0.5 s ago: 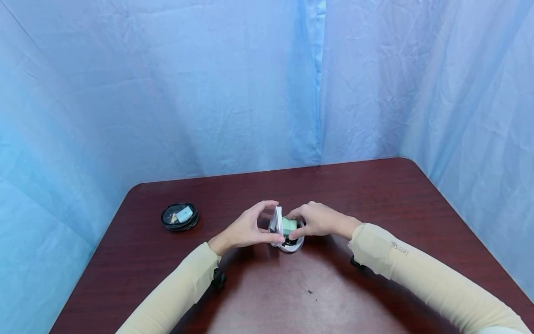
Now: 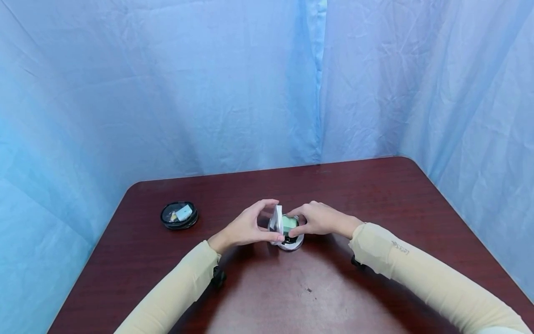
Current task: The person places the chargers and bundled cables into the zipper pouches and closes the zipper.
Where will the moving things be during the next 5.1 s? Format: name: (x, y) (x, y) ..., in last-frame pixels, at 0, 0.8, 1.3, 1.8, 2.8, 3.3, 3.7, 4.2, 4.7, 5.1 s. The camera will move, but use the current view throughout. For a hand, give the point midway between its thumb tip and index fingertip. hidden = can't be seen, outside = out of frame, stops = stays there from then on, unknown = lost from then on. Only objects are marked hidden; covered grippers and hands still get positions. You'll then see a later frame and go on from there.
clear round pouch with white zipper: (287, 231) (287, 228) (287, 228) (287, 230) (288, 230) (289, 229) (286, 226) (281, 220) (280, 215) (279, 213)
mint green charger: (290, 224) (287, 223) (288, 224) (288, 225) (289, 225) (288, 223) (284, 223) (279, 213) (277, 210) (276, 209)
coiled black cable with yellow tie: (289, 238) (284, 233) (284, 232) (285, 235) (285, 236) (285, 234) (281, 232) (277, 225) (275, 221) (274, 218)
left hand: (285, 218) (281, 214) (283, 221) (287, 224) (287, 220) (286, 221) (286, 222) (283, 212) (284, 207) (284, 205)
right hand: (291, 226) (294, 228) (299, 214) (300, 227) (303, 229) (300, 226) (293, 224) (288, 216) (288, 212) (289, 208)

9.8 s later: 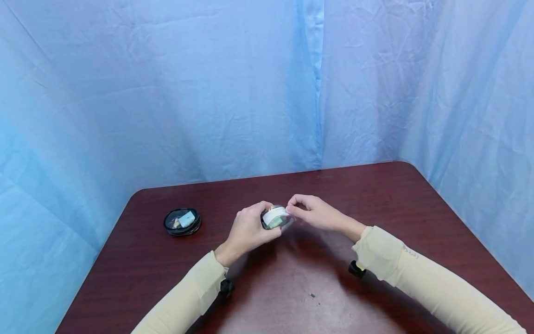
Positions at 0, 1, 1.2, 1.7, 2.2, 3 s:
clear round pouch with white zipper: (276, 218) (275, 225) (273, 225) (272, 227) (270, 229) (279, 227)
left hand: (281, 217) (280, 224) (279, 225) (274, 228) (274, 227) (283, 225)

